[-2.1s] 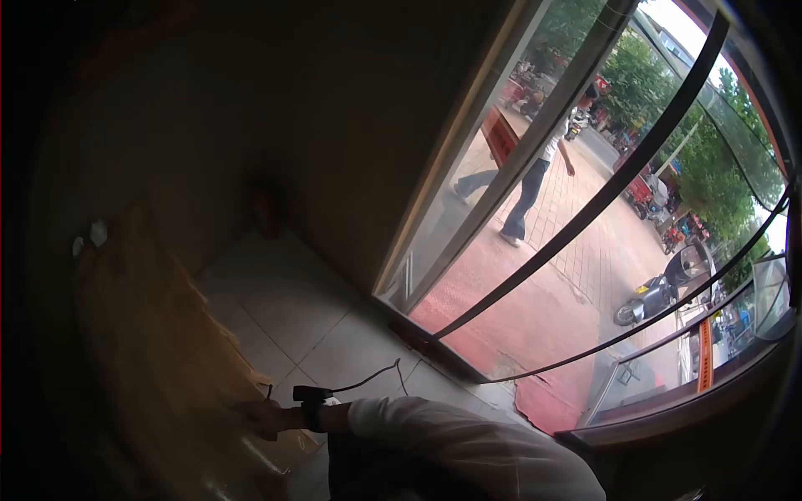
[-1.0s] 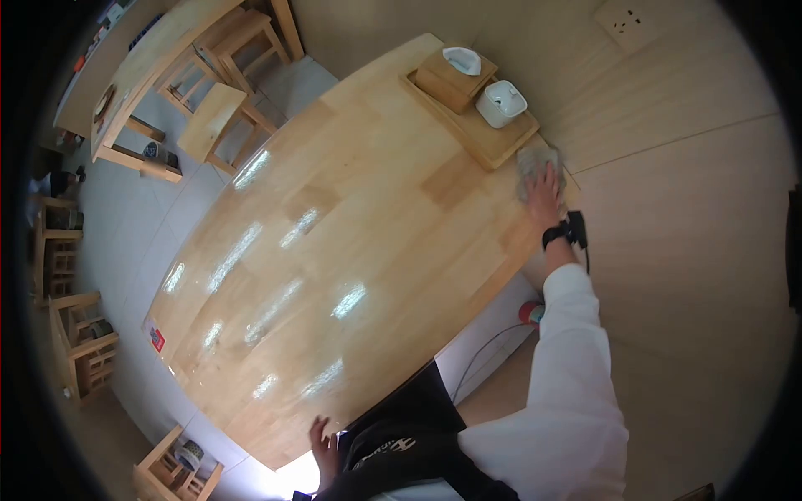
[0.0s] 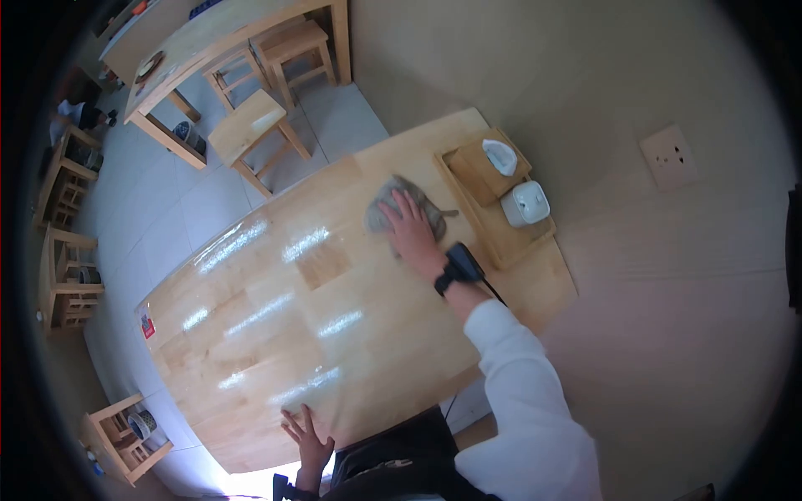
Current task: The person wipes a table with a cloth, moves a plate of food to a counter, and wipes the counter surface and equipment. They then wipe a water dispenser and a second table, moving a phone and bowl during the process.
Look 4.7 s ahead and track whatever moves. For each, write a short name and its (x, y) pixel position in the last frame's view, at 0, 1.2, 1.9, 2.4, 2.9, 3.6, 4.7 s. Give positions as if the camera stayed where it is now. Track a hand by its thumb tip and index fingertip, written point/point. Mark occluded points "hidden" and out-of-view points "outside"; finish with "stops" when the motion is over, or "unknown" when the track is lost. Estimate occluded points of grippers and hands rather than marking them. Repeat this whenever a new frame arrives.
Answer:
gray-green cleaning cloth: (403, 210) (231, 320) (158, 367) (242, 329) (240, 445) (556, 257) (214, 406)
left hand: (330, 441)/(301, 407) (272, 464)/(267, 463) (241, 451)/(253, 445) (255, 476)/(260, 470) (277, 473)/(283, 471) (331, 481)/(333, 476) (191, 496)/(194, 491)
right hand: (392, 229)/(386, 204) (251, 333)/(230, 323) (171, 374)/(157, 368) (247, 342)/(237, 325) (251, 457)/(235, 450) (552, 267)/(565, 257) (213, 411)/(211, 403)

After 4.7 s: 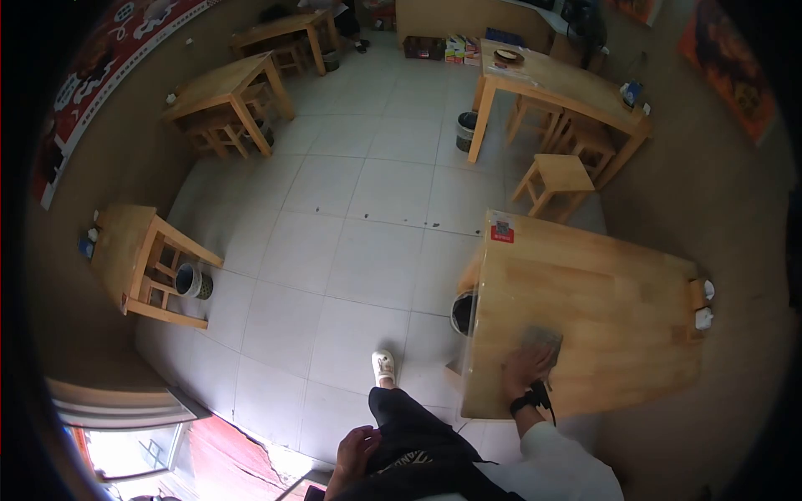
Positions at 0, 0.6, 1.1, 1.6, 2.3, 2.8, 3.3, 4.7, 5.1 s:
gray-green cleaning cloth: (540, 346) (492, 276) (513, 258) (507, 261) (564, 144) (575, 132) (573, 126) (609, 100) (615, 108)
left hand: (358, 433)/(368, 429) (342, 246)/(351, 249) (394, 121)/(398, 125) (487, 101)/(489, 105) (516, 84)/(523, 76) (515, 84)/(524, 78) (516, 87)/(524, 77) (556, 86)/(556, 87) (566, 87)/(566, 89)
right hand: (522, 352)/(540, 341) (483, 284)/(501, 274) (510, 258)/(523, 262) (513, 262)/(521, 272) (570, 143)/(571, 149) (578, 130)/(580, 135) (576, 123)/(579, 130) (607, 104)/(608, 98) (614, 110)/(616, 106)

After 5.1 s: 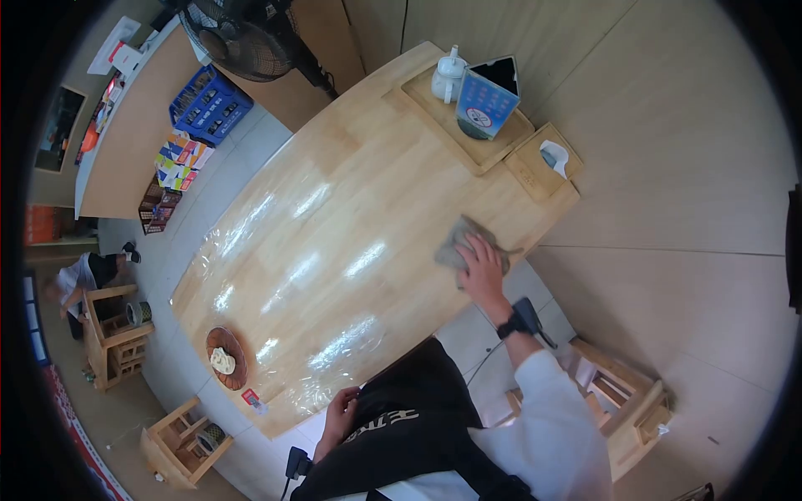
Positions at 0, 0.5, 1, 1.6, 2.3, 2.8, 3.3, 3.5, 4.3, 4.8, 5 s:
gray-green cleaning cloth: (469, 247) (556, 210) (388, 285) (303, 345) (312, 180) (410, 67) (387, 62) (336, 117) (298, 268) (200, 252) (177, 286)
brown basket plate with flatbread: (226, 358) (226, 358) (226, 358) (226, 358) (226, 358) (226, 358) (226, 356) (224, 356) (229, 358) (221, 424) (221, 442)
left hand: (354, 400)/(356, 390) (326, 412)/(326, 404) (282, 421)/(276, 412) (270, 418)/(272, 410) (242, 395)/(249, 388) (249, 383)/(253, 378) (253, 375)/(253, 376) (250, 373)/(250, 374) (246, 380)/(243, 378) (241, 440)/(238, 434) (240, 457)/(240, 451)
right hand: (470, 260)/(469, 238) (551, 210)/(564, 195) (386, 298)/(387, 276) (317, 356)/(293, 341) (323, 189)/(308, 173) (398, 72)/(407, 69) (375, 65)/(372, 50) (336, 134)/(340, 113) (294, 249)/(280, 229) (203, 254)/(192, 242) (186, 293)/(173, 286)

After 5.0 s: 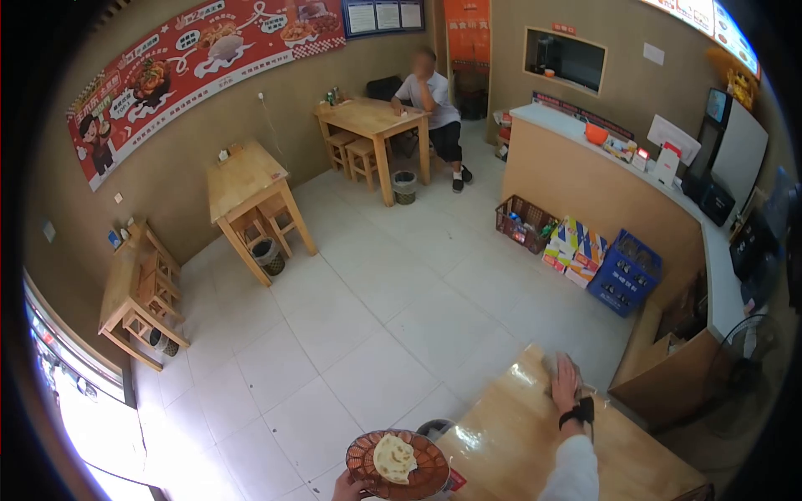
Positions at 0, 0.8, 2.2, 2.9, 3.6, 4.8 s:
gray-green cleaning cloth: (559, 369) outside outside outside hidden hidden
brown basket plate with flatbread: (397, 465) (453, 491) outside outside (309, 449) (285, 426)
left hand: (370, 481)/(369, 469) outside/(420, 496) outside/(362, 497) outside (266, 460)/(271, 429) (252, 452)/(255, 429)
right hand: (552, 381)/(558, 361) outside/(531, 498) outside outside (331, 442)/(332, 431) (314, 477)/(305, 468)

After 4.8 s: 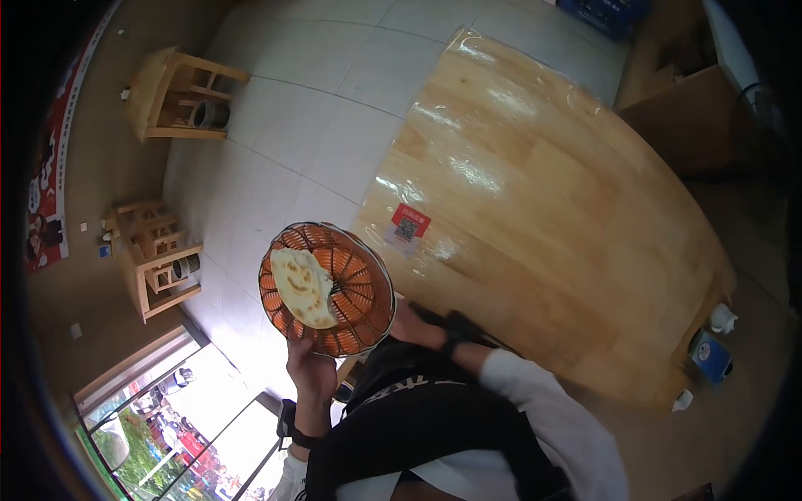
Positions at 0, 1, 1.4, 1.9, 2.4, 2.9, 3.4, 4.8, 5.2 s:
gray-green cleaning cloth: hidden (319, 206) (358, 206) (352, 242) (395, 299) (474, 193) (466, 24) hidden outside
brown basket plate with flatbread: (326, 289) (267, 284) (262, 270) (240, 298) (235, 299) (347, 163) (316, 101) outside outside
left hand: (306, 341)/(298, 304) (273, 316)/(259, 294) (272, 300)/(260, 283) (240, 321)/(229, 292) (225, 319)/(215, 289) (327, 184)/(328, 167) (307, 127)/(303, 113) outside outside
right hand: (381, 316)/(369, 310) (328, 220)/(328, 211) (365, 199)/(360, 198) (357, 244)/(361, 234) (399, 300)/(412, 284) (475, 195)/(487, 189) (466, 30)/(474, 20) unknown

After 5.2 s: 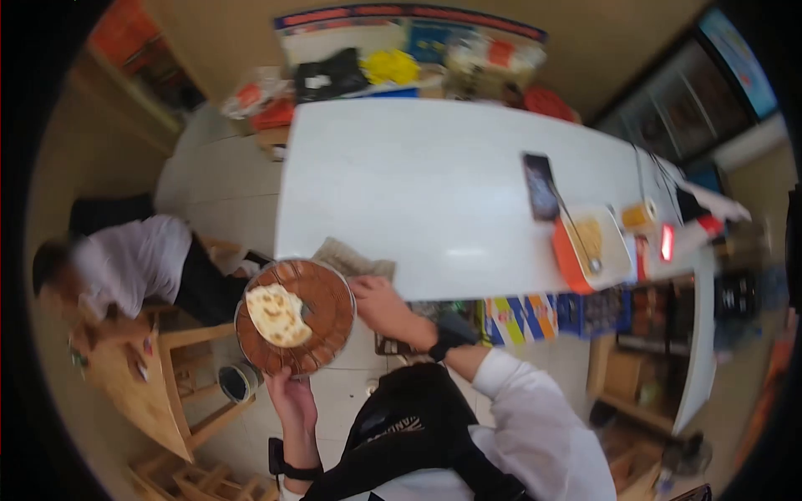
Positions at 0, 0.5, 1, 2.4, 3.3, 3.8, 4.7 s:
gray-green cleaning cloth: (353, 264) (471, 238) (529, 242) (676, 288) (678, 255) (669, 238) (664, 237)
brown basket plate with flatbread: (294, 317) (373, 249) (410, 218) stops
left hand: (286, 370)/(265, 345) (355, 287)/(346, 277) (382, 312)/(372, 297) (609, 366)/(601, 352) (641, 292)/(618, 272) (643, 303)/(631, 286) (655, 271)/(661, 252)
right hand: (361, 307)/(338, 299) (470, 274)/(461, 255) (532, 270)/(524, 261) (676, 295)/(677, 285) (675, 263)/(679, 250) (666, 245)/(665, 237) (637, 215)/(633, 212)

